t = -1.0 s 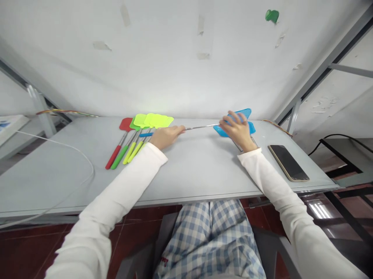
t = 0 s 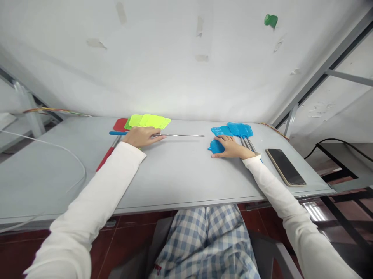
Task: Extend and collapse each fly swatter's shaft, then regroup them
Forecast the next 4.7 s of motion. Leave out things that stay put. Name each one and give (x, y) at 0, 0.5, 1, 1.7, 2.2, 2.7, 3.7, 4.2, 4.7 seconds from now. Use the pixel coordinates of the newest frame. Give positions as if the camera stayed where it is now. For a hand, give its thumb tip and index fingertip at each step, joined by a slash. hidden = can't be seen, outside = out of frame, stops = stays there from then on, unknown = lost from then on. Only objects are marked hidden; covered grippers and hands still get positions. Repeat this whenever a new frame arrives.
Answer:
blue telescopic fly swatter: (169, 136) (170, 138) (173, 139) (173, 140) (175, 141) (176, 139) (199, 141) (203, 136) (200, 128)
left hand: (164, 136)/(155, 138) (164, 137)/(152, 141) (166, 138)/(154, 141) (177, 142)/(173, 140) (178, 140)/(182, 139) (180, 140)/(182, 139) (190, 146)/(187, 143) (184, 140)/(183, 139) unknown
right hand: (212, 157)/(213, 139) (214, 140)/(215, 137) (217, 134)/(216, 134) (216, 136)/(215, 139) (221, 134)/(220, 137) (226, 128)/(224, 131) (207, 144)/(205, 143) (216, 135)/(212, 137) (240, 126)/(235, 129)

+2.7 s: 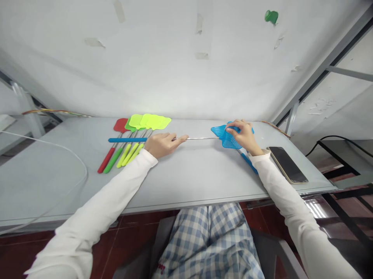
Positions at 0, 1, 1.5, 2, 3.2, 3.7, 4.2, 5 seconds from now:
blue telescopic fly swatter: (178, 139) (200, 141) (204, 135) (201, 128) (213, 132) (205, 143) (192, 132) (194, 141)
left hand: (182, 139)/(183, 138) (191, 145)/(189, 142) (186, 139)/(185, 138) unknown
right hand: (227, 127)/(225, 130) (209, 143)/(206, 142) (217, 134)/(213, 136) (241, 125)/(236, 128) (230, 131)/(224, 133) (207, 142)/(201, 144) (225, 128)/(230, 117) (213, 138)/(216, 135)

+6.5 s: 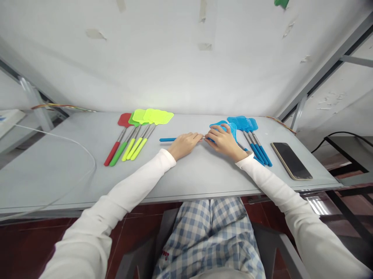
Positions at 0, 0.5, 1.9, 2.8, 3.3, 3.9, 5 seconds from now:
blue telescopic fly swatter: (200, 137) (200, 128) (212, 127) (215, 130) (233, 125) (245, 128) (214, 132)
left hand: (201, 141)/(200, 140) (190, 132)/(191, 131) (177, 130)/(174, 131) (172, 125)/(165, 130) (174, 128)/(167, 131) (188, 136)/(181, 137) (182, 135)/(177, 134)
right hand: (207, 139)/(206, 139) (220, 128)/(217, 127) (229, 129)/(228, 130) (226, 127)/(225, 126) (226, 127)/(225, 128) (221, 132)/(217, 134) (222, 132)/(221, 134)

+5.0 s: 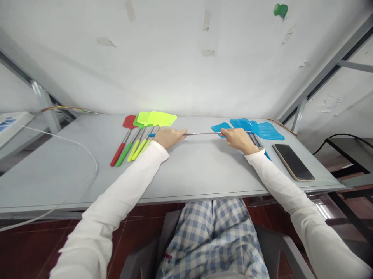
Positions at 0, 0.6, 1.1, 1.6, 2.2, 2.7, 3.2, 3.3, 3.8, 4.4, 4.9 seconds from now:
blue telescopic fly swatter: (216, 133) (204, 131) (203, 138) (193, 130) (197, 136) (215, 137) (230, 138) (232, 139) (230, 143) (240, 141) (238, 139)
blue telescopic fly swatter: (237, 143) (237, 143) (237, 143) (237, 143) (237, 143) (240, 142) (241, 143) (242, 144) (251, 141) stops
neon yellow telescopic fly swatter: (155, 136) (155, 136) (155, 136) (155, 136) (155, 136) (155, 136) (155, 136) (155, 136) (155, 136) (155, 135) (197, 135)
right hand: (224, 134)/(223, 136) (215, 135)/(219, 134) (214, 138)/(217, 141) (224, 123)/(227, 114) (224, 123)/(219, 129) (233, 142)/(235, 139) (236, 137)/(237, 136) (236, 136)/(237, 135) (227, 140)/(228, 138) (237, 147)/(235, 144) (207, 135)/(201, 131)

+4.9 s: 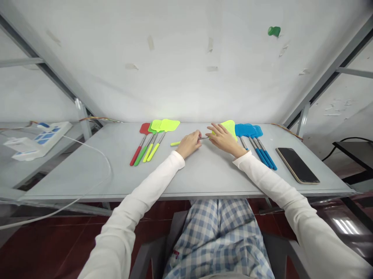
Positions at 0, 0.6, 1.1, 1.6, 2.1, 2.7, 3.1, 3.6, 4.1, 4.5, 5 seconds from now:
neon yellow telescopic fly swatter: (203, 139) (209, 139) (209, 130) (214, 135) (214, 134) (206, 132) (212, 137) (218, 135) stops
left hand: (199, 142)/(201, 138) (209, 141)/(210, 140) (198, 133)/(198, 138) (205, 138)/(204, 136) (197, 136)/(192, 138) (186, 134)/(184, 134) (197, 135)/(192, 138) (194, 133)/(190, 137) (190, 137)/(190, 137) (189, 137)/(187, 140) (184, 133)/(181, 139)
right hand: (211, 139)/(207, 135) (218, 140)/(214, 139) (229, 130)/(224, 129) (218, 137)/(218, 138) (223, 133)/(218, 135) (225, 131)/(223, 132) (216, 139)/(221, 140) (221, 136)/(229, 137) (224, 136)/(230, 138) (226, 132)/(228, 134) (226, 133)/(226, 132)

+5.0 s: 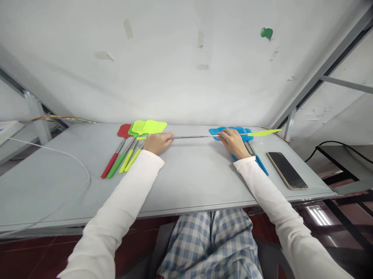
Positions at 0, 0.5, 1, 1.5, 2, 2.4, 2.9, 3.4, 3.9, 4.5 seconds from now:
neon yellow telescopic fly swatter: (209, 136) (209, 141) (212, 143) (209, 144) (208, 148) (201, 137) (202, 146) (191, 139) (193, 144) (192, 144)
left hand: (171, 137)/(168, 143) (175, 136)/(170, 143) (184, 140)/(178, 146) (185, 140)/(177, 147) (189, 143)/(182, 150) (175, 133)/(170, 141) (194, 142)/(187, 149) (187, 139)/(180, 144) stops
right hand: (218, 137)/(217, 136) (221, 141)/(218, 143) (218, 145)/(213, 146) (214, 146)/(209, 147) (203, 150)/(202, 150) (216, 139)/(219, 139) (206, 148)/(212, 146) (216, 136)/(221, 123) (213, 137)/(213, 135) (198, 146)/(197, 142)

